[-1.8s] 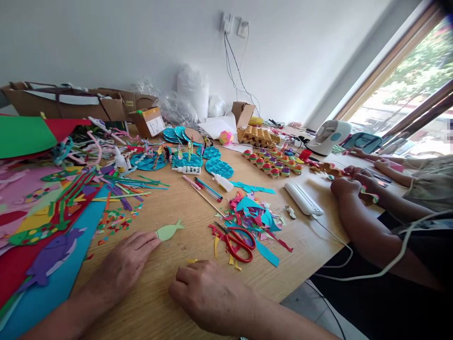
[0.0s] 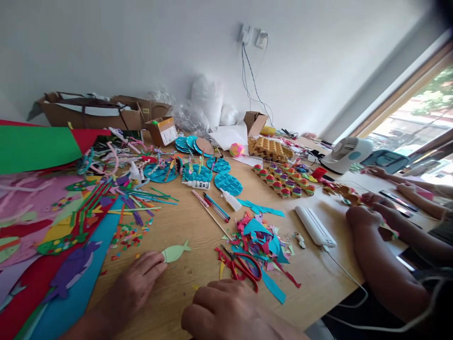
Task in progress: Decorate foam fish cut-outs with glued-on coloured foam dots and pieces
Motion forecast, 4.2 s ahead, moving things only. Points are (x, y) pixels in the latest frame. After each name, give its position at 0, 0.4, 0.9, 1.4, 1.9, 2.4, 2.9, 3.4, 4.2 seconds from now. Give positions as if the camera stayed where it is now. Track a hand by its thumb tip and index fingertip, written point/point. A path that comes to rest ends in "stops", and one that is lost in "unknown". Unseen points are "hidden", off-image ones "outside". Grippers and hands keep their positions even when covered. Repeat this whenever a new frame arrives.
left hand: (149, 273)/(169, 267) (154, 271)/(171, 272) (154, 264)/(167, 264) (153, 263)/(163, 262) (154, 265)/(167, 263) (155, 266)/(170, 260) (154, 265)/(171, 260) (158, 268)/(171, 259) (157, 266)/(171, 261)
right hand: (174, 337)/(192, 326) outside/(159, 338) outside (162, 326)/(166, 307) (188, 252)/(183, 242) (178, 259)/(174, 259) (178, 259)/(174, 263) (206, 228)/(203, 227) (206, 190)/(203, 186)

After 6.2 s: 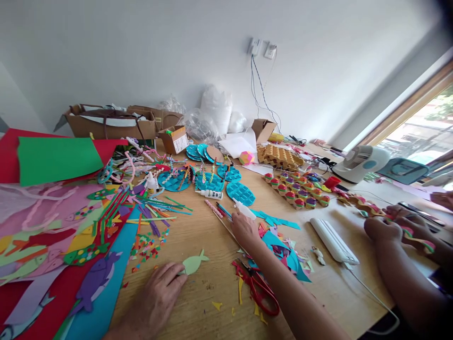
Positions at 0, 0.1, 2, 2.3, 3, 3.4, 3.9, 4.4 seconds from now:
white glue bottle with black label: (212, 194) (212, 194) (210, 194) (210, 194) (216, 243) (195, 283) (197, 280) (210, 290)
right hand: (234, 221)/(233, 223) (234, 222)/(233, 222) (219, 199)/(215, 196) (220, 197)/(217, 196) (219, 261)/(215, 246) (207, 307)/(198, 287) (204, 301)/(203, 271) (206, 294)/(210, 271)

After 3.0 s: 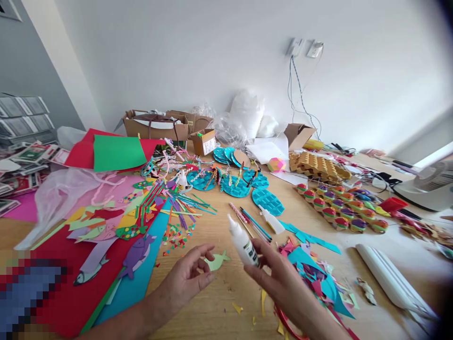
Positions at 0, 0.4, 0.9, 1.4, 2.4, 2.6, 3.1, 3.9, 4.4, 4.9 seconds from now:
white glue bottle with black label: (244, 245) (223, 277) (225, 274) (239, 286) (230, 248) (230, 248) (225, 249) (222, 249) (221, 250) (228, 249)
left hand: (213, 275)/(216, 250) (225, 285)/(226, 267) (219, 268)/(221, 258) (222, 266)/(233, 270) (192, 280)/(206, 273) (196, 285)/(209, 273) stops
right hand: (245, 264)/(240, 249) (231, 305)/(222, 284) (227, 298)/(228, 269) (232, 291)/(238, 269) (223, 252)/(226, 244) (222, 254)/(226, 249) (217, 254)/(223, 255) (213, 253)/(221, 257) (214, 252)/(220, 257) (216, 255)/(222, 252)

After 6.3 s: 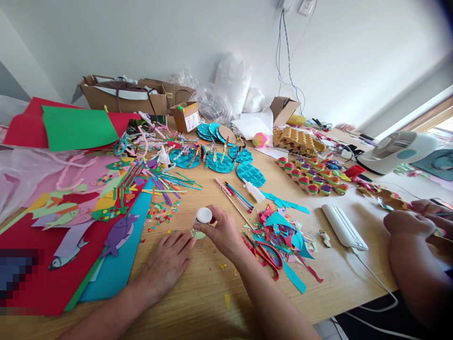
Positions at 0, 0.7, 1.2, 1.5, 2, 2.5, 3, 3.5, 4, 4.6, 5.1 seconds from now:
white glue bottle with black label: (202, 218) (211, 220) (209, 220) (206, 219) (205, 222) (216, 219) (213, 221) (208, 218) (211, 217) (211, 223) (217, 217)
right hand: (193, 223)/(201, 223) (201, 227)/(207, 223) (199, 229)/(203, 222) (196, 228)/(200, 220) (197, 232)/(202, 226) (207, 227)/(211, 220) (203, 231)/(208, 224) (198, 227)/(203, 220) (201, 224)/(206, 218) (202, 232)/(207, 225) (208, 225)/(213, 220)

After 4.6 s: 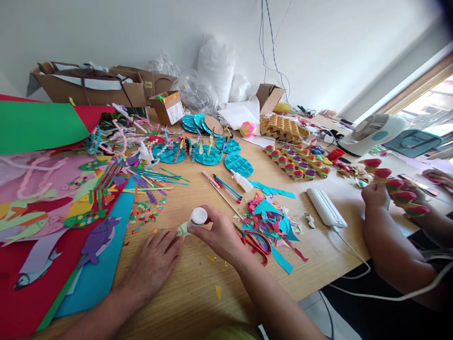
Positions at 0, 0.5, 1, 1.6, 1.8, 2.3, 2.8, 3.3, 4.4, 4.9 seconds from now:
white glue bottle with black label: (197, 218) (203, 212) (194, 214) (188, 214) (191, 218) (191, 221) (197, 215) (195, 210) (204, 213) (201, 212)
right hand: (188, 228)/(193, 221) (193, 221)/(199, 215) (186, 224)/(191, 217) (180, 225)/(185, 218) (183, 230)/(187, 222) (184, 231)/(188, 225) (187, 227)/(191, 219) (185, 221)/(190, 212) (193, 223)/(198, 215) (194, 219)/(198, 213)

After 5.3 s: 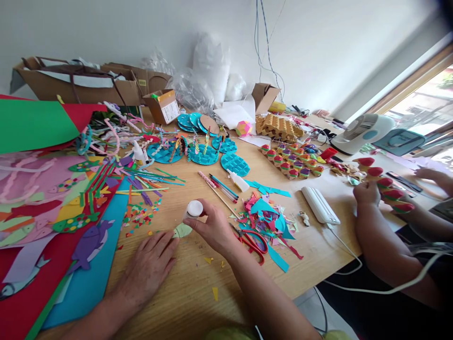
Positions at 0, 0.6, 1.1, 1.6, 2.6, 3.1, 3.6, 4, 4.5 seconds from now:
white glue bottle with black label: (193, 211) (185, 213) (184, 214) (192, 210) (191, 219) (189, 219) (196, 210) (199, 211) (206, 206)
right hand: (183, 221)/(189, 214) (176, 222)/(182, 214) (176, 223)/(182, 217) (181, 220)/(187, 213) (182, 232)/(187, 223) (180, 231)/(185, 225) (186, 220)/(191, 213) (190, 221)/(195, 214) (197, 212)/(203, 205)

